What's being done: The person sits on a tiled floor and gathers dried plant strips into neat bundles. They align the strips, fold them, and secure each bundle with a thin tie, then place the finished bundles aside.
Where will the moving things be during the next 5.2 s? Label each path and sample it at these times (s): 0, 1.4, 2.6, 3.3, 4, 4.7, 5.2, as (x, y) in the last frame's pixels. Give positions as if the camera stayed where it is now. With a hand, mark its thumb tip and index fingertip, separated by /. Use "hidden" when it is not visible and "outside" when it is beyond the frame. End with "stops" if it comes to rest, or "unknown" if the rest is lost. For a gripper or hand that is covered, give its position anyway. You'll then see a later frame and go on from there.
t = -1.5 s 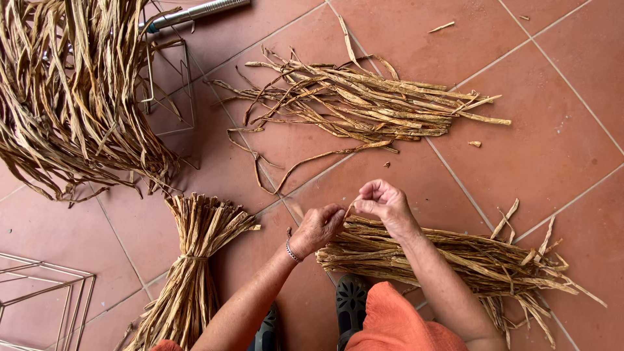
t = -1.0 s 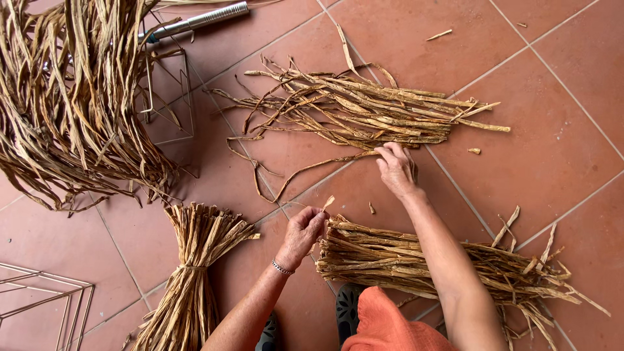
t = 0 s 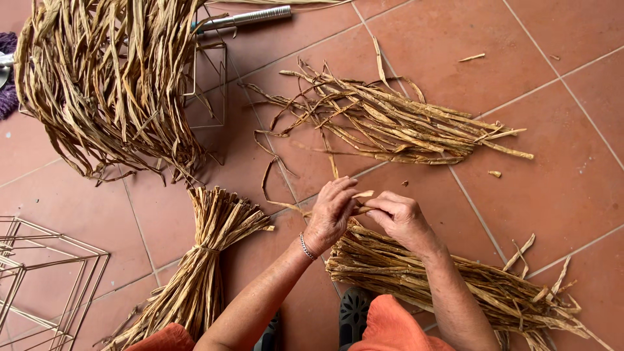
gathered bunch of dried plant strips: (357, 203) (353, 203) (353, 195) (322, 195) (357, 211) (339, 202) (341, 203)
left hand: (354, 202)/(355, 191) (349, 209)/(346, 212) (354, 199)/(356, 188) (326, 201)/(331, 197) (355, 213)/(365, 193) (345, 201)/(352, 201) (352, 205)/(356, 215)
right hand: (371, 213)/(367, 204) (360, 205)/(364, 186) (356, 212)/(357, 209) (417, 171)/(417, 140) (376, 211)/(371, 201) (371, 207)/(370, 203) (360, 206)/(365, 183)

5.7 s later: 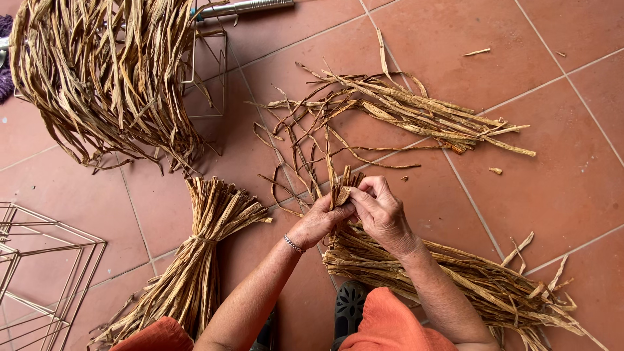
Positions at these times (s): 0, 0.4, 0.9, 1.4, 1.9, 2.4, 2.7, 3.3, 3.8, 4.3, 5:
gathered bunch of dried plant strips: (341, 195) (342, 199) (346, 202) (319, 196) (309, 190) (315, 194) (335, 199) (350, 200) (306, 201) (324, 205) (324, 193)
left hand: (353, 206)/(359, 201) (352, 217)/(361, 208) (359, 217)/(362, 204) (330, 207)/(333, 201) (322, 202)/(319, 204) (330, 210)/(326, 195) (351, 203)/(354, 195) (364, 210)/(368, 205) (320, 208)/(326, 206) (339, 206)/(338, 190) (342, 188)/(347, 184)
right hand: (355, 200)/(349, 188) (355, 202)/(359, 197) (356, 187)/(358, 183) (404, 170)/(406, 152) (431, 161)/(436, 155) (431, 162)/(435, 162) (405, 185)/(407, 180) (387, 190)/(393, 186) (431, 160)/(435, 130) (404, 169)/(405, 167) (396, 181)/(408, 154)

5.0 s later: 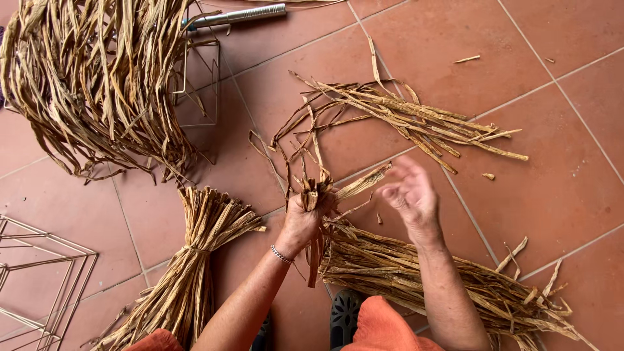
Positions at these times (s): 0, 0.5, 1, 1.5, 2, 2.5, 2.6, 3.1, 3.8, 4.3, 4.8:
gathered bunch of dried plant strips: (314, 203) (321, 204) (321, 201) (314, 205) (282, 203) (230, 204) (229, 206) (263, 213) (288, 210) (291, 214) (283, 221)
loose bunch of dried plant strips: (405, 116) (405, 116) (405, 116) (405, 116) (405, 116) (405, 116) (405, 116) (405, 116) (402, 108) (372, 126) (362, 133)
left hand: (332, 198)/(337, 194) (335, 202)/(338, 198) (335, 199)/(341, 193) (333, 197)/(336, 179) (285, 185)/(295, 183) (194, 177)/(218, 178) (195, 182)/(218, 185) (286, 222)/(283, 197) (312, 215)/(310, 204) (318, 217)/(317, 210) (308, 223)/(308, 208)
right hand: (384, 191)/(396, 162) (358, 197)/(354, 187) (349, 197)/(345, 190) (332, 201)/(331, 193) (357, 217)/(351, 208) (361, 201)/(366, 201) (362, 202)/(366, 201) (413, 176)/(418, 168) (409, 145)/(422, 105) (377, 152)/(380, 137) (415, 219)/(424, 202)

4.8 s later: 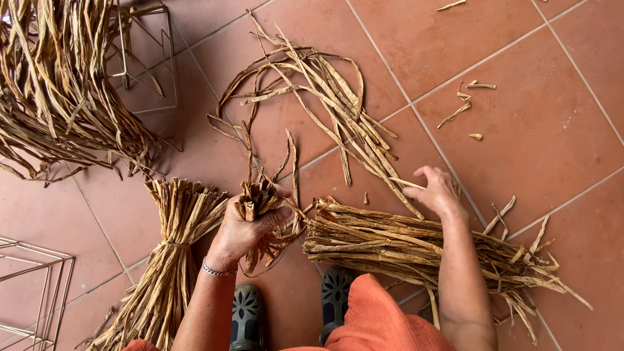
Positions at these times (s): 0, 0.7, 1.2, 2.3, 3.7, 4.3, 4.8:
gathered bunch of dried plant strips: (262, 213) (270, 217) (299, 221) (305, 216) (305, 235) (313, 230) (287, 221)
left hand: (289, 213)/(288, 196) (296, 215)/(297, 202) (335, 231)/(334, 211) (335, 228)/(336, 204) (337, 250)/(342, 229) (340, 235)/(350, 210) (324, 222)/(315, 201)
right hand: (408, 192)/(418, 173) (406, 217)/(412, 207) (378, 217)/(378, 214) (353, 197)/(349, 199) (363, 175)/(364, 177) (354, 224)/(346, 227) (364, 192)/(378, 156)

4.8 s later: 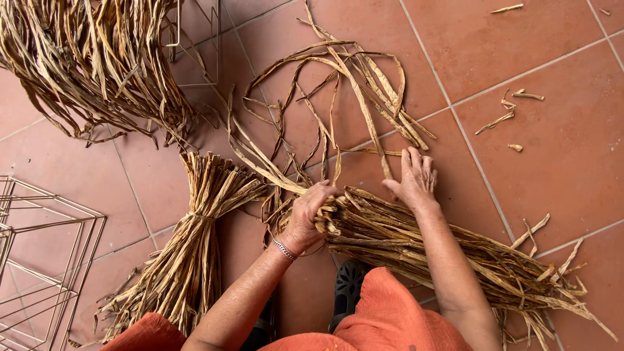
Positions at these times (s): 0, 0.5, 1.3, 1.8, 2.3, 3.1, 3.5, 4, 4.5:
gathered bunch of dried plant strips: (310, 205) (312, 204) (330, 203) (334, 205) (331, 205) (329, 211) (317, 212) stops
left hand: (346, 211)/(341, 189) (349, 207)/(345, 190) (351, 210)/(349, 194) (354, 216)/(363, 189) (349, 218)/(351, 196) (347, 224)/(353, 202) (342, 225)/(338, 207) (342, 222)/(341, 205) (344, 222)/(343, 206)
right hand: (386, 187)/(405, 152) (386, 186)/(388, 182) (373, 200)/(373, 192) (369, 197)/(369, 192) (360, 199)/(363, 195) (358, 205)/(361, 200) (397, 119)/(408, 121) (429, 134)/(428, 129) (413, 153)/(429, 135)

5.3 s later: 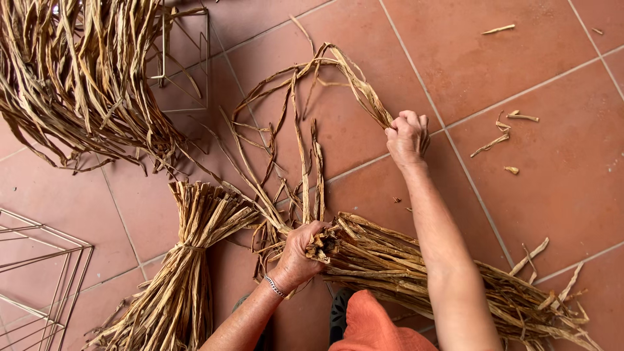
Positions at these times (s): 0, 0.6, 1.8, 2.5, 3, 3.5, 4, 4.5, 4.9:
gathered bunch of dried plant strips: (307, 239) (285, 223) (164, 227) (277, 214) (273, 196) (285, 198) (294, 199) (257, 162) (226, 151)
loose bunch of dried plant strips: (369, 98) (362, 96) (391, 81) (343, 186) (329, 134) (350, 155) hidden hidden hidden
left hand: (337, 250)/(333, 231) (313, 227)/(305, 212) (213, 203)/(196, 196) (325, 210)/(328, 197) (297, 161)/(304, 151) (299, 158)/(314, 152) (338, 181)/(339, 151) (273, 160)/(282, 126) (157, 156)/(172, 122)
right hand: (390, 130)/(394, 129) (389, 131)/(392, 129) (430, 117)/(433, 116) (333, 217)/(317, 215) (299, 152)/(300, 129) (334, 154)/(322, 144) (318, 158)/(309, 133) (242, 238)/(257, 140) (277, 188)/(280, 165)

